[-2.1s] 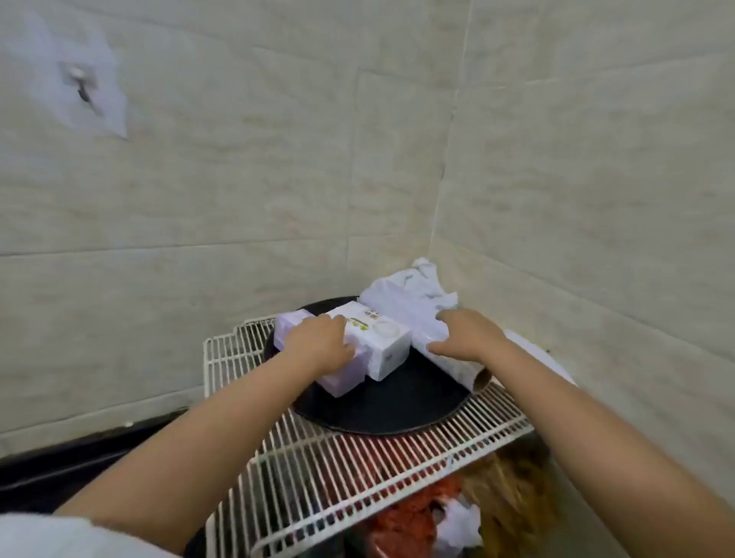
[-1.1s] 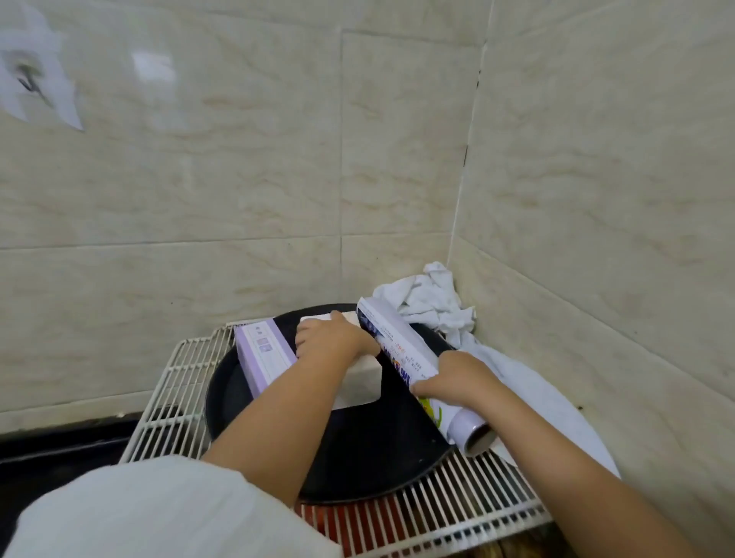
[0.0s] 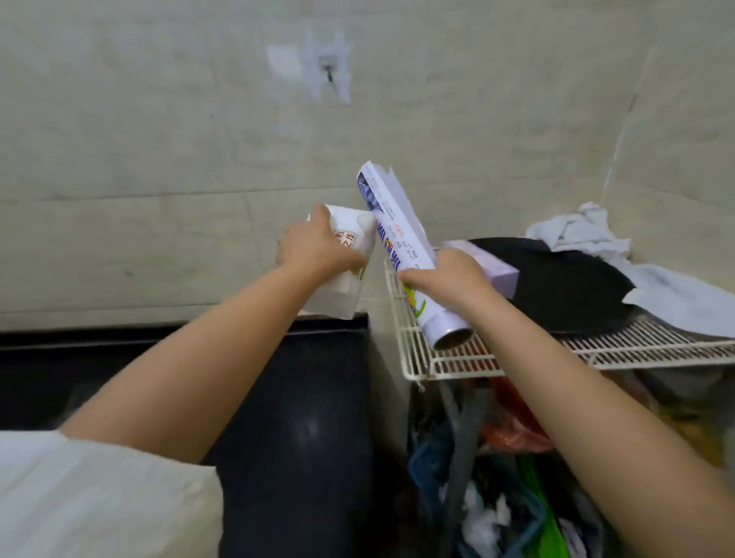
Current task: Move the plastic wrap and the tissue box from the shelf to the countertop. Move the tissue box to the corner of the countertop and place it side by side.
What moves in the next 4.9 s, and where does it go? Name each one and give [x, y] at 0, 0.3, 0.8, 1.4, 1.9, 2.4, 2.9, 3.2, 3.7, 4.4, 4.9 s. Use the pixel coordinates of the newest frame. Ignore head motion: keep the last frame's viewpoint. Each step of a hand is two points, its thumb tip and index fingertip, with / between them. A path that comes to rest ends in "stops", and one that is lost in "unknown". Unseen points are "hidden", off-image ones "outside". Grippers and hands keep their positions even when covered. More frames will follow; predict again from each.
full white tissue pack: [340, 260] [88, 406] outside [155, 414] [162, 413] stops
thick plastic wrap roll: [410, 255] [204, 351] [157, 406] [243, 412] [236, 407] [242, 403] stops
white printed wrapping paper: [405, 252] [204, 344] [160, 403] [250, 414] [250, 412] [251, 394] stops
purple box: [482, 267] [482, 267] [482, 267] [482, 267] [482, 267] [482, 267] [482, 267] [482, 267] [468, 276] [327, 283] [205, 509]
left hand: [360, 251]/[326, 218] [105, 391]/[63, 355] outside [160, 413]/[146, 390] [181, 404]/[186, 388] [329, 347]/[340, 330] [491, 305]/[484, 286] [488, 266]/[477, 253] [431, 246]/[417, 239] [288, 332]/[261, 326] outside
right hand: [396, 273]/[410, 279] [154, 392]/[183, 383] [107, 436]/[142, 421] [207, 429]/[234, 423] [206, 426]/[243, 409] [344, 361]/[381, 341] [550, 335]/[580, 313] [557, 276]/[573, 267] [460, 275]/[475, 261] [330, 285]/[331, 254] [191, 539]/[206, 487]

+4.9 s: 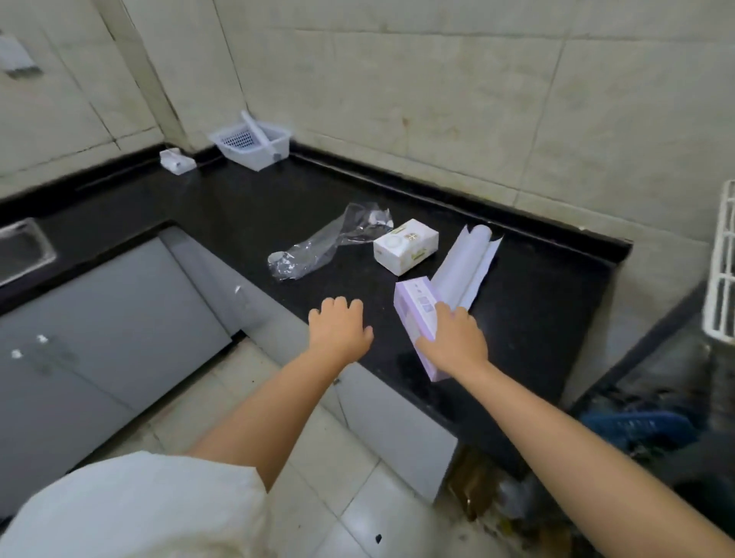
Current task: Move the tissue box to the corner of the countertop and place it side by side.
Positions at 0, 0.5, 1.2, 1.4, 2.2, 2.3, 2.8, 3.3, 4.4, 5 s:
full white tissue pack: [405, 246] [405, 246] [405, 246] [404, 251] [381, 222] [355, 211] [207, 199] [165, 180] [200, 173] [174, 163]
purple box: [424, 328] [377, 319] [387, 317] stops
crumpled half-used tissue pack: [177, 161] [177, 161] [177, 161] [177, 161] [177, 161] [177, 161] [177, 161] [177, 161] [159, 162] [152, 170]
left hand: [368, 325]/[352, 309] [316, 307]/[311, 294] [374, 253]/[372, 246] [369, 242]/[366, 237] [308, 221]/[306, 215] [294, 219]/[291, 213] [148, 219]/[145, 214] [91, 194]/[89, 190] [150, 166]/[150, 170] [143, 182]/[148, 180]
right hand: [417, 338]/[435, 313] [366, 325]/[384, 303] [401, 260]/[416, 256] [387, 236]/[415, 239] [359, 218]/[387, 197] [334, 209]/[361, 185] [187, 199]/[206, 172] [141, 177]/[161, 154] [182, 166]/[197, 152] [161, 160]/[171, 151]

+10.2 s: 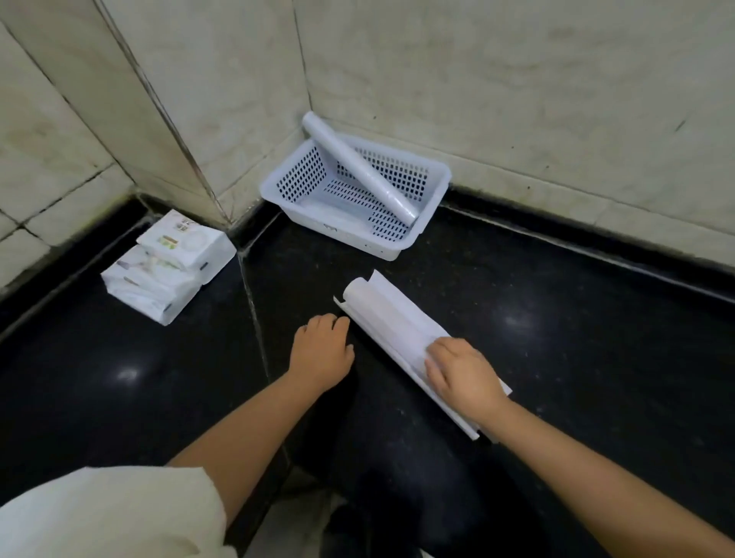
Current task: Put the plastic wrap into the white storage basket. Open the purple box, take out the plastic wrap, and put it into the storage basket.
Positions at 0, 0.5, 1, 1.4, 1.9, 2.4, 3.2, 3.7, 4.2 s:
thick plastic wrap roll: [413, 347] [413, 294] [441, 148] [382, 78] [355, 156] [353, 145] [364, 161] stops
thin plastic wrap roll: [361, 168] [361, 168] [356, 163] [346, 179] [343, 168] [350, 173] stops
left hand: [350, 339]/[343, 318] [320, 229]/[315, 210] [351, 170]/[368, 138] [339, 200]/[343, 192] [332, 200]/[339, 190] [338, 181]/[341, 181] [523, 354]/[519, 332] outside outside
right hand: [427, 361]/[431, 351] [405, 312]/[414, 278] [425, 157]/[447, 126] [383, 107]/[393, 75] [361, 167]/[367, 152] [402, 185]/[395, 174] [601, 394]/[615, 363] outside outside

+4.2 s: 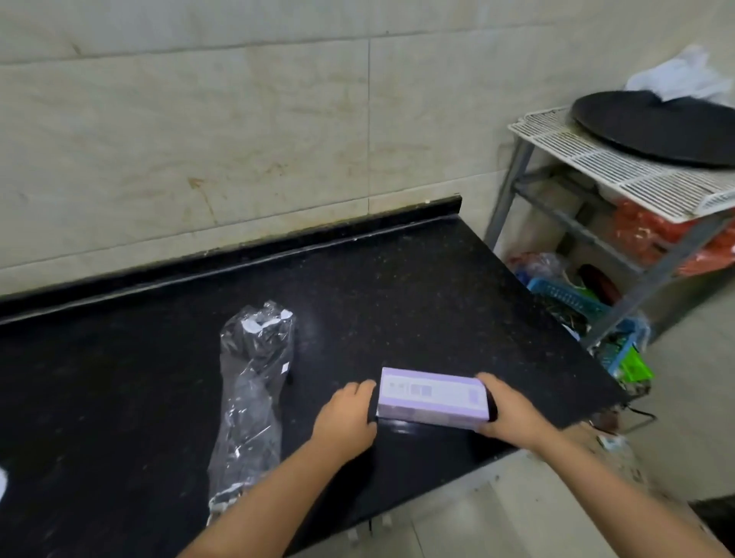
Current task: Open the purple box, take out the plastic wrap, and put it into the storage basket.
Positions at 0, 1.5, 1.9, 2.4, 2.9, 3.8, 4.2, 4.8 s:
purple box: [433, 398] outside outside outside outside outside outside outside
left hand: [370, 420]/[369, 381] outside outside outside outside outside outside outside
right hand: [474, 427]/[475, 379] outside outside outside outside outside outside outside

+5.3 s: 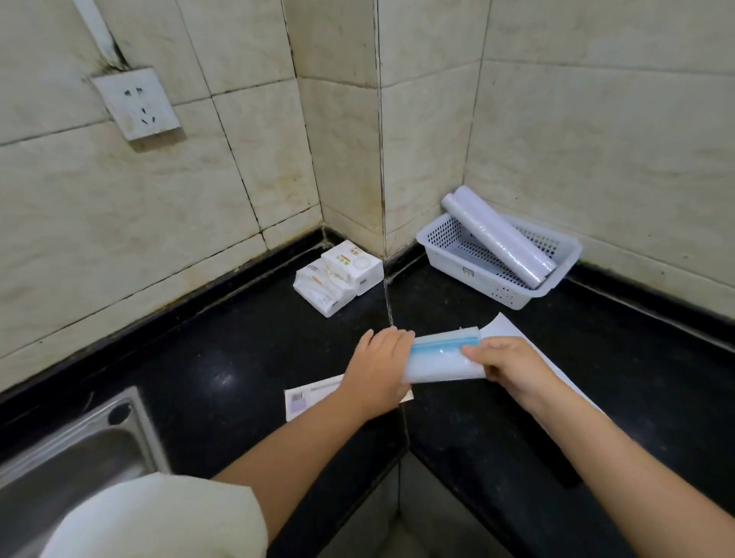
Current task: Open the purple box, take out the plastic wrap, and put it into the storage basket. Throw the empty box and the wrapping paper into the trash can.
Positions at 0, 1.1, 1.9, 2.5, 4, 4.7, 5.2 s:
white printed wrapping paper: [546, 366] [546, 366] [546, 366] [546, 366] [546, 366] [546, 366] [536, 402]
folded plastic bags with blue stripe: [440, 356] [553, 264] [536, 263] [517, 260] [479, 267] [472, 245] [472, 245]
clear folded plastic bags: hidden [486, 249] [480, 284] [467, 272] [456, 275] [462, 257] [462, 257]
left hand: [408, 375]/[411, 325] [474, 258]/[469, 250] [471, 270]/[482, 269] [463, 264]/[466, 269] [455, 263]/[462, 259] [444, 357]/[445, 333] [385, 419]/[389, 383]
right hand: [457, 352]/[475, 363] [580, 285]/[578, 282] [545, 276]/[552, 275] [520, 268]/[534, 263] [486, 275]/[480, 280] [535, 351]/[530, 336] [595, 476]/[590, 471]

